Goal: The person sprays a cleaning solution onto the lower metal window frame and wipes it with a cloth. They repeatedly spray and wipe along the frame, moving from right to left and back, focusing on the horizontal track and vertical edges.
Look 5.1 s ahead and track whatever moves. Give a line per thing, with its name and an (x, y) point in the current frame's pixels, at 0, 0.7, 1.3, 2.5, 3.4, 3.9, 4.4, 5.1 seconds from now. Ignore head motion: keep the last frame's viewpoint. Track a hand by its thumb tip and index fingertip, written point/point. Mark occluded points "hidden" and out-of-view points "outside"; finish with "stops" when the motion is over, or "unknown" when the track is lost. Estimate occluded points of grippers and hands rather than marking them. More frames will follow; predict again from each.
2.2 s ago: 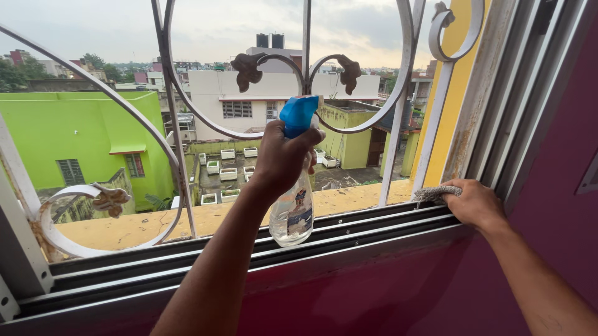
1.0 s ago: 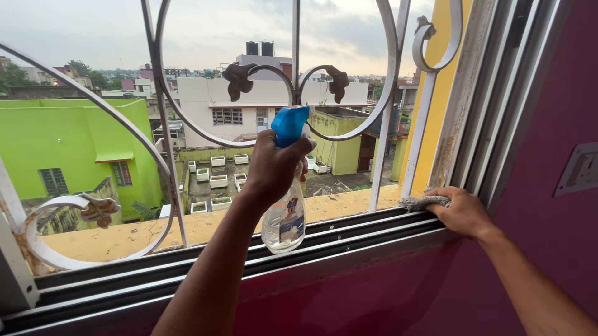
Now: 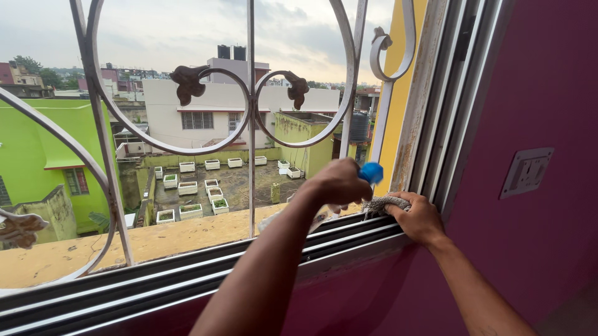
clear spray bottle with blue nozzle: (322, 205) (328, 213) (328, 221) (307, 200) (298, 203) (289, 210) (291, 211) (288, 227)
gray cleaning cloth: (388, 203) (398, 201) (399, 204) (351, 212) (363, 210) (386, 204) stops
left hand: (368, 197)/(361, 192) (375, 211)/(370, 211) (375, 224)/(372, 222) (358, 179)/(348, 174) (350, 171)/(340, 167) (345, 188)/(338, 183) (347, 201)/(339, 195) (336, 228)/(331, 228)
right hand: (388, 207)/(390, 200) (387, 207)/(390, 200) (388, 208)/(391, 198) (357, 221)/(354, 209) (367, 218)/(366, 211) (400, 211)/(393, 197) (400, 210)/(398, 199) (397, 210)/(400, 196)

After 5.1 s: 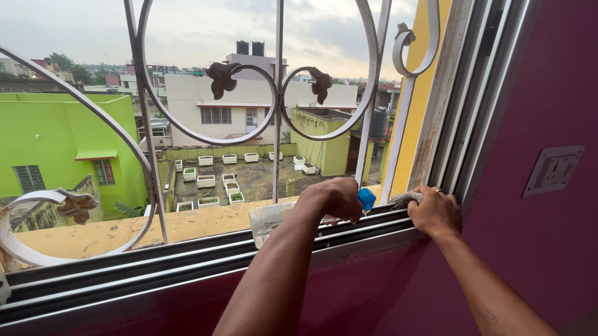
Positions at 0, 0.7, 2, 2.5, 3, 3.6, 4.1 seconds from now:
clear spray bottle with blue nozzle: (306, 217) (298, 220) (282, 224) (279, 228) (281, 224) (282, 222) (282, 228)
gray cleaning cloth: (406, 199) (406, 200) (396, 202) (366, 209) (406, 197) (370, 204) (406, 200)
left hand: (354, 220)/(348, 220) (343, 218)/(340, 220) (332, 227)/(323, 226) (329, 230)/(321, 228) (331, 226)/(321, 221) (329, 224)/(322, 224) (330, 230)/(323, 227)
right hand: (415, 205)/(417, 192) (415, 207)/(416, 192) (399, 207)/(402, 196) (365, 215)/(366, 208) (410, 201)/(412, 193) (371, 207)/(375, 198) (409, 203)/(412, 192)

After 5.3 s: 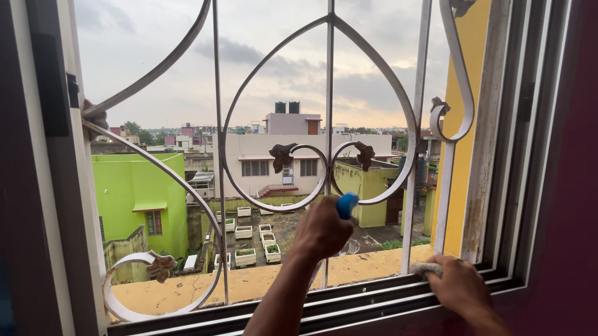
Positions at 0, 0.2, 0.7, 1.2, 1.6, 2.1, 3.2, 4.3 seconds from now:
clear spray bottle with blue nozzle: (316, 250) (307, 253) (302, 248) (302, 246) stops
gray cleaning cloth: (427, 269) (375, 281) (364, 175) (335, 178) (331, 186) (329, 193) (330, 204) (332, 169)
left hand: (355, 222)/(347, 218) (333, 204)/(327, 199) (312, 187)/(307, 189) (314, 189)/(309, 191) (315, 191)/(308, 193) (315, 189)/(308, 191) (313, 192)/(307, 193) (313, 196)/(311, 197)
right hand: (428, 275)/(428, 265) (377, 289)/(376, 271) (367, 179)/(365, 164) (341, 182)/(340, 171) (332, 187)/(331, 178) (334, 202)/(332, 189) (324, 216)/(324, 204) (332, 172)/(335, 159)

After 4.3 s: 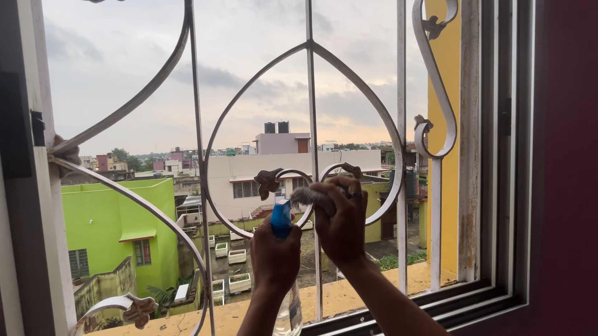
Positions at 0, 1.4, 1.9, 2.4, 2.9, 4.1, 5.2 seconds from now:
gray cleaning cloth: (313, 198) (353, 224) (325, 222) (342, 218) (346, 219) stops
left hand: (296, 226)/(294, 227) (295, 230)/(291, 228) (296, 229)/(291, 228) (295, 231)/(293, 225) (293, 228)/(291, 224) (301, 225)/(301, 240) (303, 225)/(301, 242)
right hand: (313, 200)/(315, 188) (355, 227)/(356, 218) (332, 235)/(332, 217) (344, 223)/(350, 214) (354, 232)/(356, 220) (356, 227)/(360, 216) (352, 231)/(360, 216)

